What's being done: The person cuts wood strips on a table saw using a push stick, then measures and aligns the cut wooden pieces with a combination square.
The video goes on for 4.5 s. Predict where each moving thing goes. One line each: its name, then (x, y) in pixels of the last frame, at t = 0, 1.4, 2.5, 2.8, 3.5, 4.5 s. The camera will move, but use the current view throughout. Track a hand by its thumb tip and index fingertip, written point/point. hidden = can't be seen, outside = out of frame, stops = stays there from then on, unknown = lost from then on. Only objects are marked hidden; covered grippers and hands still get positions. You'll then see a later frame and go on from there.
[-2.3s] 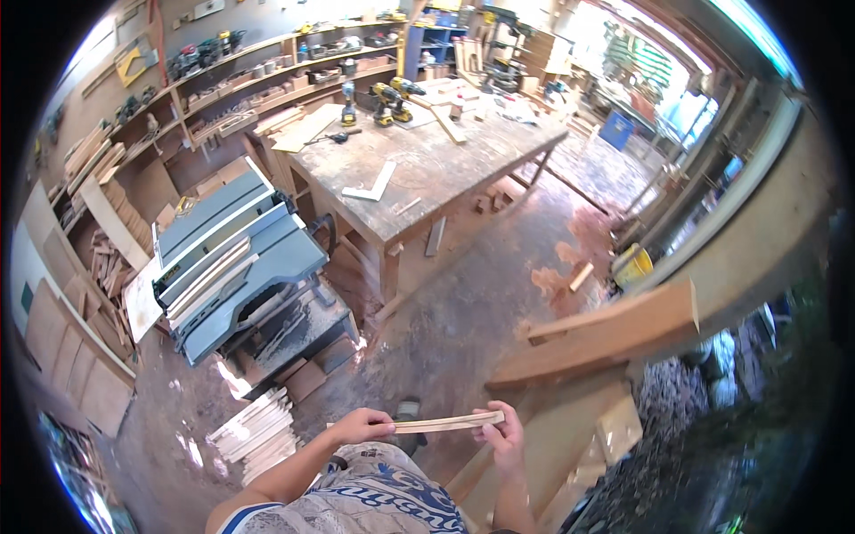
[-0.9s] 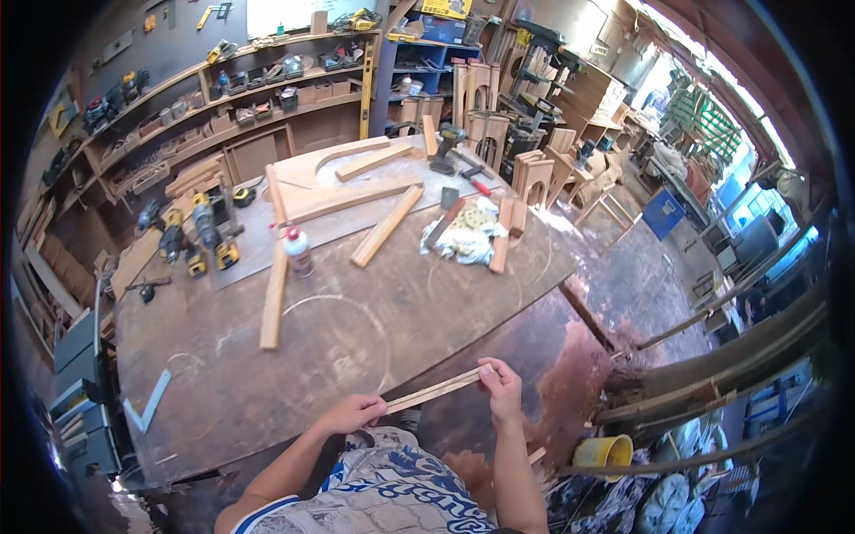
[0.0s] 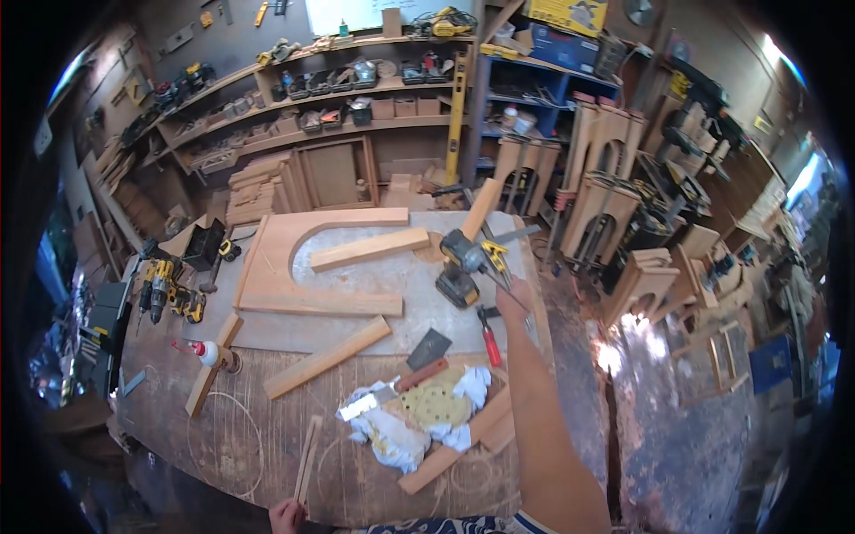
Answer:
grooved wood strip with mitered ends: (306, 470) (206, 432) (165, 432) (172, 422) (210, 402) (241, 404)
yellow combination square with steel ruler: (500, 244) outside outside outside outside outside
left hand: (293, 498)/(302, 509) (179, 414)/(223, 436) (118, 396)/(156, 416) (126, 391)/(160, 399) (174, 376)/(202, 384) (211, 370)/(224, 370)
right hand: (498, 283)/(512, 275) outside outside outside outside/(320, 531) outside

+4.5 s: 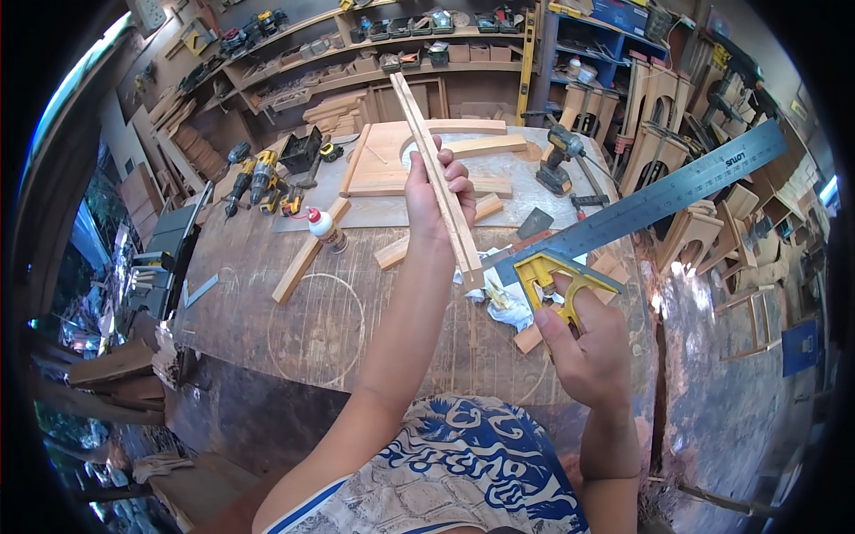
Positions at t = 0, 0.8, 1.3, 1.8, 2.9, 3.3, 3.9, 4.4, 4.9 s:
grooved wood strip with mitered ends: (438, 178) (446, 179) (438, 162) (442, 162) (456, 153) (436, 201) (465, 250) (459, 305) (448, 317)
yellow combination square with steel ruler: (608, 230) (599, 222) (600, 236) (607, 252) (606, 271) (586, 297) (614, 295) (576, 295) (556, 303)
left hand: (412, 148)/(440, 136) (414, 146)/(443, 143) (400, 140)/(433, 147) (406, 139)/(428, 142) (449, 156)/(460, 146) (428, 207)/(440, 191) (439, 240)/(482, 246) (431, 300)/(479, 309) (426, 324)/(468, 319)
right hand: (543, 312)/(553, 280) (534, 307)/(545, 275) (534, 311)/(547, 282) (537, 324)/(547, 296) (548, 322)/(549, 312) (531, 350)/(544, 353) (555, 324)/(559, 313) (507, 315)/(507, 304) (486, 326)/(488, 304)

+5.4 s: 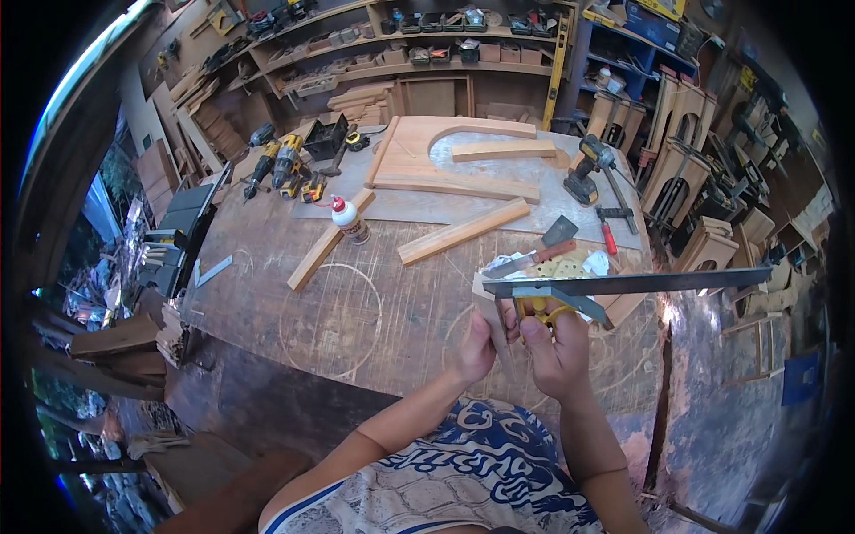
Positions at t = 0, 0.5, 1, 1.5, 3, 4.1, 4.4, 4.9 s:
grooved wood strip with mitered ends: (494, 320) (504, 318) (506, 318) (505, 326) (502, 321) (515, 328) (517, 330) (491, 324)
yellow combination square with steel ruler: (594, 287) (588, 261) (591, 261) (594, 262) (599, 271) (582, 261) (586, 261) (557, 248)
left hand: (461, 312)/(511, 298) (473, 299)/(522, 292) (484, 296)/(525, 304) (474, 300)/(522, 304) (463, 301)/(524, 278) (493, 292)/(528, 315) (493, 293)/(529, 317) (458, 298)/(500, 310)
right hand: (524, 317)/(521, 305) (525, 300)/(523, 294) (531, 301)/(529, 301) (527, 304)/(527, 305) (519, 307)/(524, 303) (538, 301)/(537, 304) (541, 302)/(539, 305) (500, 300)/(502, 301)

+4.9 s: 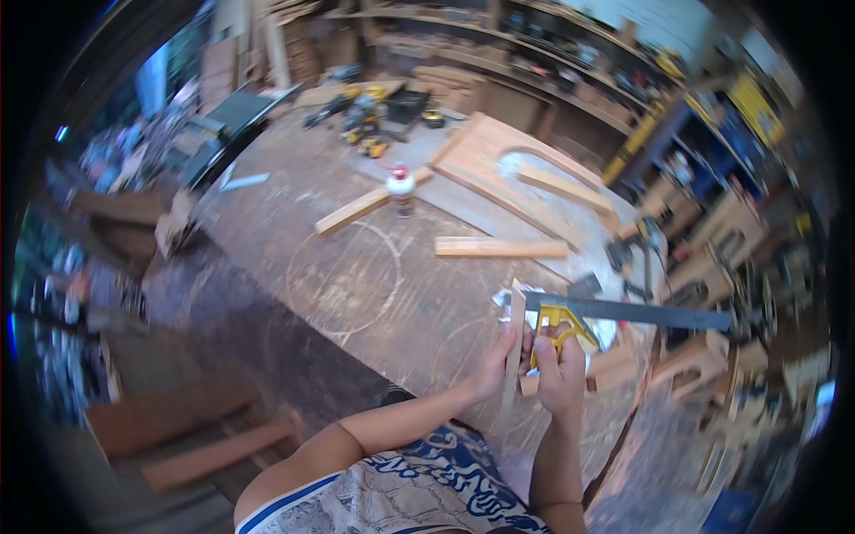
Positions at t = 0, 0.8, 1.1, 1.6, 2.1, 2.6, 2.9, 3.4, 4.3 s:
grooved wood strip with mitered ends: (514, 351) (192, 345) (173, 317) (111, 291) (101, 253) (97, 227) (104, 204) (140, 152) (191, 95)
yellow combination square with steel ruler: (601, 311) (182, 307) (160, 272) (104, 242) (99, 215) (100, 196) (110, 177) (134, 142) (181, 91)
left hand: (497, 317)/(525, 342) (156, 341)/(162, 340) (140, 304)/(143, 306) (97, 265)/(99, 267) (87, 234)/(90, 236) (90, 210)/(91, 213) (100, 188)/(101, 190) (130, 144)/(130, 145) (181, 84)/(183, 85)
right hand: (535, 335)/(534, 335) (181, 345)/(184, 346) (157, 310)/(159, 312) (102, 261)/(104, 263) (93, 234)/(96, 235) (92, 210)/(95, 212) (101, 189)/(102, 193) (129, 146)/(129, 147) (181, 90)/(183, 90)

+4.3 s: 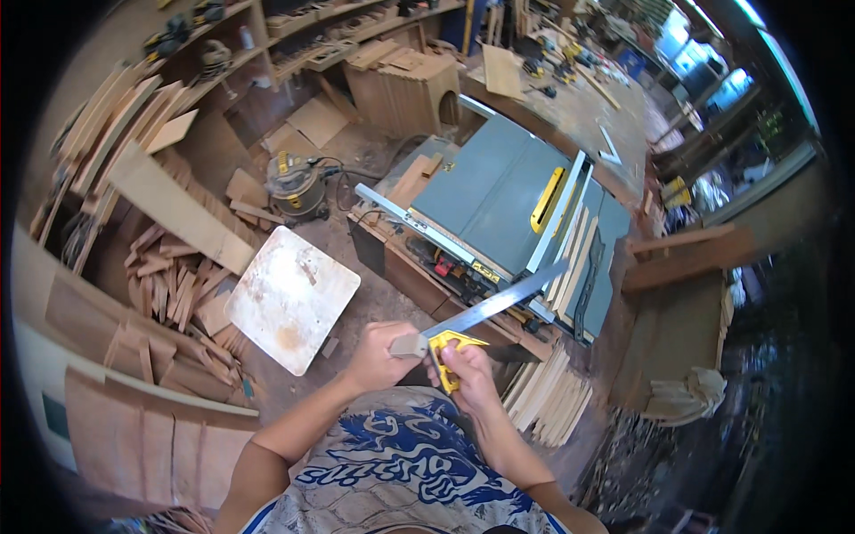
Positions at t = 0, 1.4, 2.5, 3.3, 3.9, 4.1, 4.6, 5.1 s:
grooved wood strip with mitered ends: (405, 347) (465, 159) (430, 200) stops
yellow combination square with steel ruler: (477, 316) (626, 173) (586, 179) stops
left hand: (430, 343)/(420, 347) (478, 111)/(490, 116) (537, 200)/(539, 191) (548, 191)/(548, 179) (551, 188)/(551, 179) (549, 184)/(550, 180) stops
right hand: (443, 346)/(431, 350) (622, 180)/(627, 184) (582, 182)/(586, 189) stops

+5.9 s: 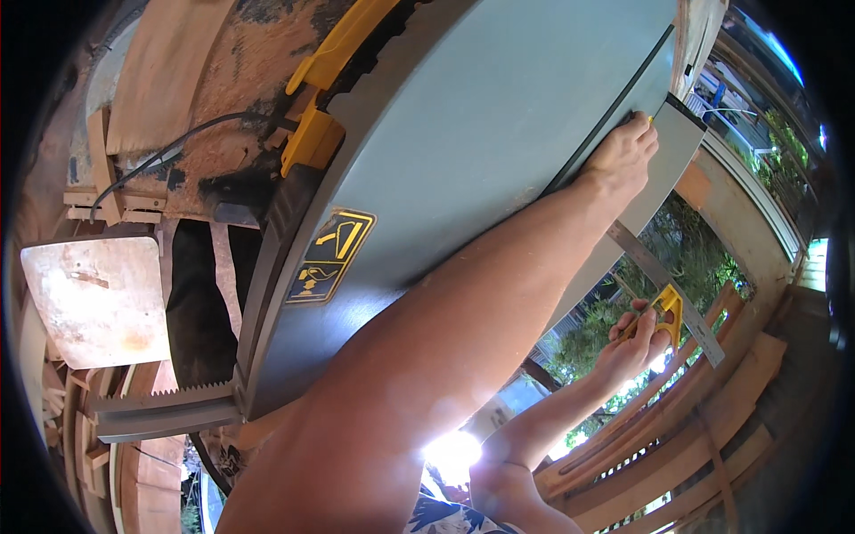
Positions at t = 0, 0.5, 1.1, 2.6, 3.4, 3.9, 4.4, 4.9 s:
yellow combination square with steel ruler: (667, 291) (669, 298) (676, 315) (671, 354) (484, 408) (479, 365) (520, 343) (584, 293)
left hand: (614, 164)/(620, 150) (680, 173)/(671, 163) unknown
right hand: (658, 307)/(657, 307) (656, 310)/(650, 316) (654, 312)/(650, 321) (659, 377)/(657, 375) (482, 415)/(476, 411) (475, 371)/(474, 368) (518, 346)/(516, 343) (584, 296)/(580, 294)

